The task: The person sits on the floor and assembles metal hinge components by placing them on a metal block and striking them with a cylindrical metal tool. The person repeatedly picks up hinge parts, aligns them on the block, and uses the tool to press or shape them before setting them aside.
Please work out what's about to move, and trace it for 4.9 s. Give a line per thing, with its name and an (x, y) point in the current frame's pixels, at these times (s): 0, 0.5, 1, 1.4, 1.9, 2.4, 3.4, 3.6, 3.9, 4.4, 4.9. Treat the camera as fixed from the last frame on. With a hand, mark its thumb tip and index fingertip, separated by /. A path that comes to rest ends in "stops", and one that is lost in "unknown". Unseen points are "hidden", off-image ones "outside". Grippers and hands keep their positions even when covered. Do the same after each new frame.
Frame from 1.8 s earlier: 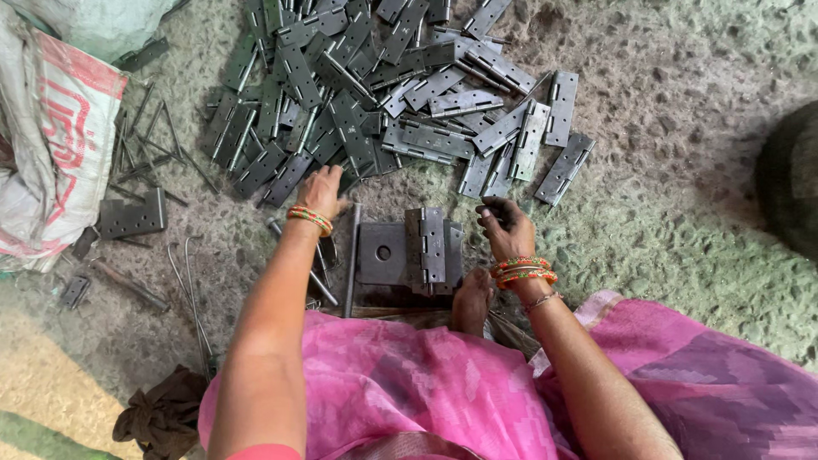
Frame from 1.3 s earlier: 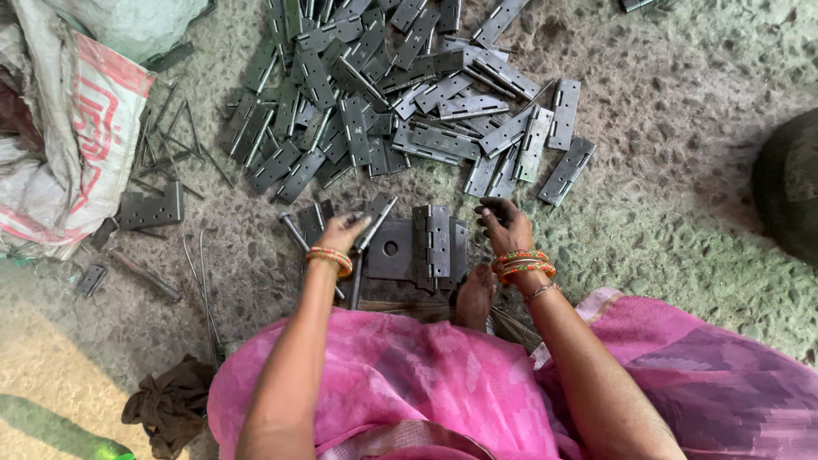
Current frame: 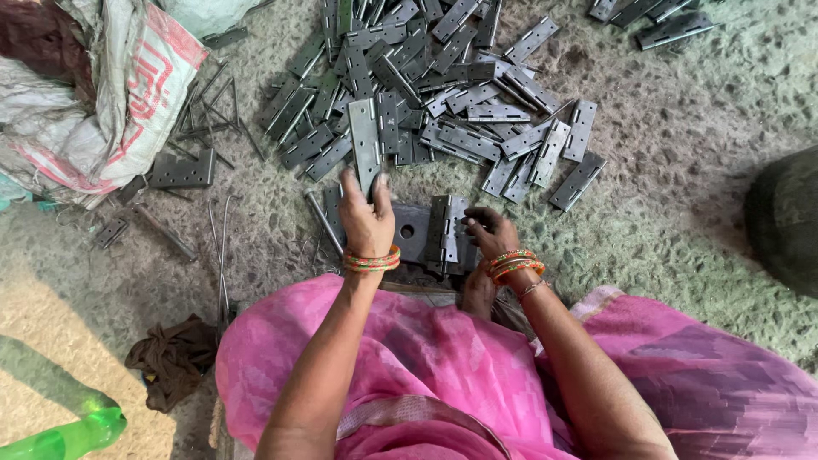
single dark steel hinge: (366, 144) (412, 224) (443, 242) (438, 258) (390, 212) (350, 181) stops
left hand: (383, 187)/(371, 181) (411, 244)/(399, 234) (445, 259)/(435, 244) (436, 276)/(425, 257) (380, 228)/(379, 223) (393, 227)/(385, 216) (459, 250)/(448, 227) (462, 243)/(446, 220) (461, 240)/(444, 225) (430, 230)/(418, 201) (401, 231)/(392, 208)
right hand: (470, 220)/(467, 212) (452, 231)/(452, 223) (467, 220)/(458, 217) (453, 238)/(449, 240) (481, 220)/(479, 212) (485, 222)/(489, 217) (448, 238)/(457, 241) (454, 242)/(462, 243) (458, 225)/(469, 218) (439, 227)/(454, 205) (436, 232)/(439, 211)

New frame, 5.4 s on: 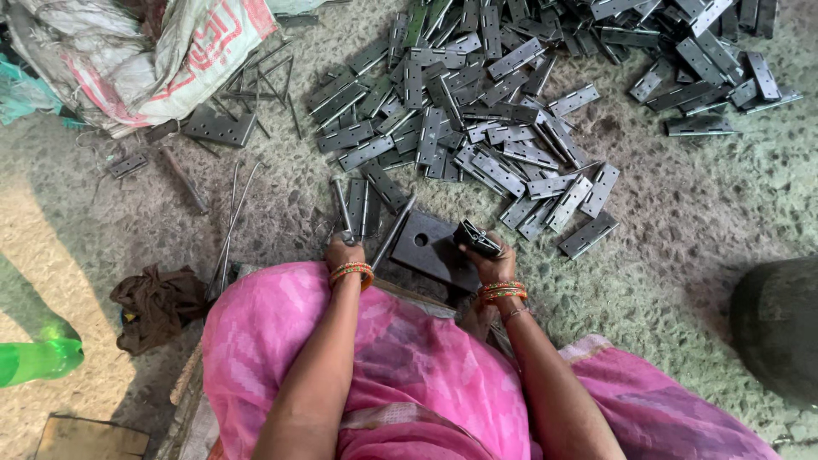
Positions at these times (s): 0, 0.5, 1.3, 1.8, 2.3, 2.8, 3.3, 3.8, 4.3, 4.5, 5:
long steel bolt: (344, 213) (343, 213) (245, 217) (436, 160) (477, 252) (467, 208) (433, 182) (458, 224) (464, 240) (465, 233) (460, 225)
left hand: (359, 242)/(350, 237) (364, 243)/(349, 237) (358, 242)/(372, 228) (422, 221)/(431, 222) (453, 276)/(448, 271) (450, 251)/(448, 244) (417, 237)/(422, 247) (433, 249)/(433, 250) (442, 262)/(434, 258) (442, 258)/(435, 257) (437, 253)/(435, 251)

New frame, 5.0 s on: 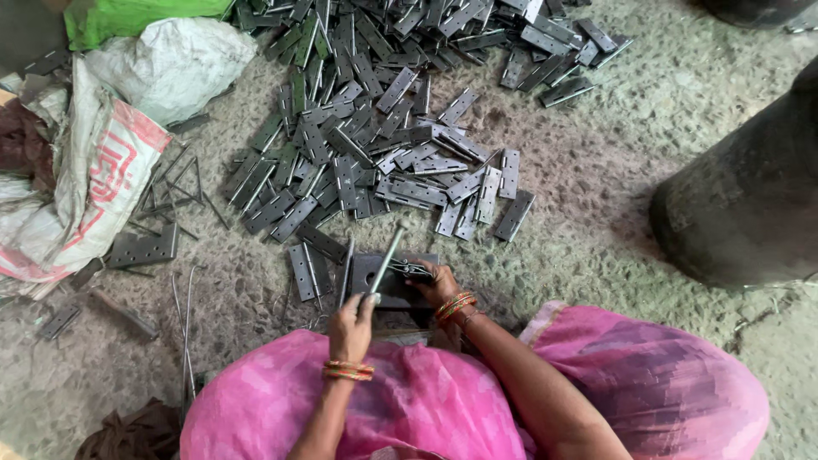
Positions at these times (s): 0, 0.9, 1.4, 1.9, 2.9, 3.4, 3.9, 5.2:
stack of steel hinges: (412, 271) (440, 246) (477, 225) outside hidden hidden hidden hidden
long steel bolt: (383, 266) (304, 261) (310, 249) (306, 253) hidden hidden hidden (306, 248)
left hand: (372, 300)/(371, 298) (326, 274)/(330, 283) (335, 267)/(337, 272) (336, 257)/(342, 257) unknown
right hand: (409, 285)/(408, 266) (434, 249)/(439, 241) (481, 222)/(483, 227) outside unknown

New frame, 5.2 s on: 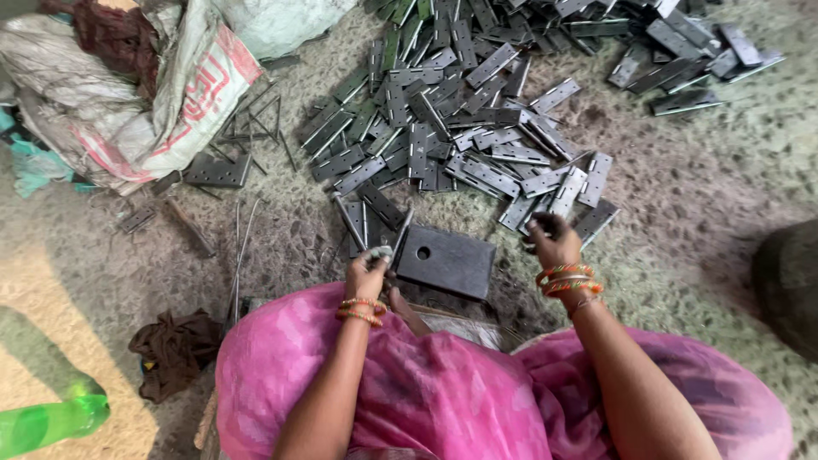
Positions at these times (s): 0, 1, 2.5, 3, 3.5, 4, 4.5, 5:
single dark steel hinge: (381, 206) (372, 216) (493, 237) (466, 214) (446, 222) (436, 226) stops
long steel bolt: (350, 225) (339, 222) (327, 223) (312, 215) stops
plain cylindrical steel rod: (397, 243) (397, 243) (397, 243) (397, 243) (381, 220) (370, 209) (376, 108) (397, 113)
left hand: (387, 257)/(388, 250) (385, 229)/(363, 228) (355, 251)/(335, 236) (363, 236)/(351, 224) (369, 268)/(369, 259) (367, 256)/(361, 250) (388, 195)/(382, 180) (403, 203)/(397, 178)
right hand: (533, 222)/(534, 216) (489, 252)/(493, 242) (493, 247)/(505, 235) (469, 234)/(480, 208) (454, 244)/(455, 219) (451, 235)/(446, 222) stops

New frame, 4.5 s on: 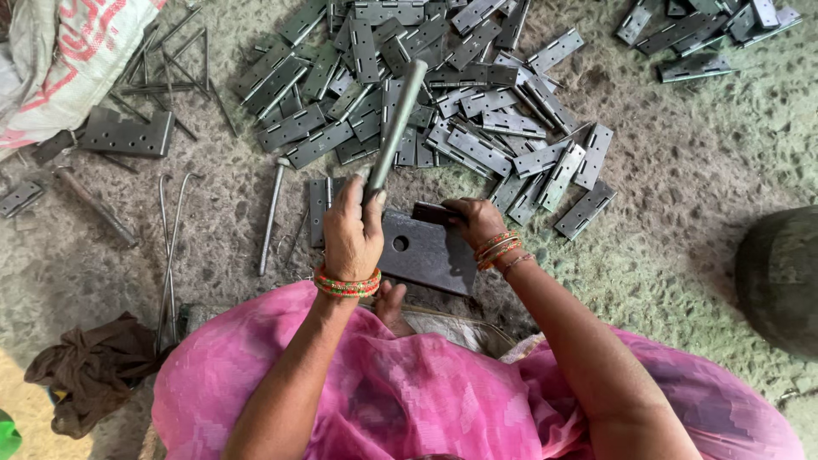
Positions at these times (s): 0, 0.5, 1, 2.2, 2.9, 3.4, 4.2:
plain cylindrical steel rod: (395, 132) (423, 139) (392, 187) (432, 126) (402, 187) (417, 204) (403, 209)
left hand: (379, 193)/(370, 172) (400, 202)/(391, 169) (380, 217)/(373, 217) (401, 194)/(392, 161) (390, 216)/(384, 208) (403, 237)/(388, 226) (391, 242)/(375, 246)
right hand: (451, 215)/(445, 200) (449, 216)/(444, 200) (451, 215)/(446, 200) (454, 216)/(447, 204) (448, 237)/(453, 207) (457, 239)/(463, 230) (454, 243)/(467, 223)

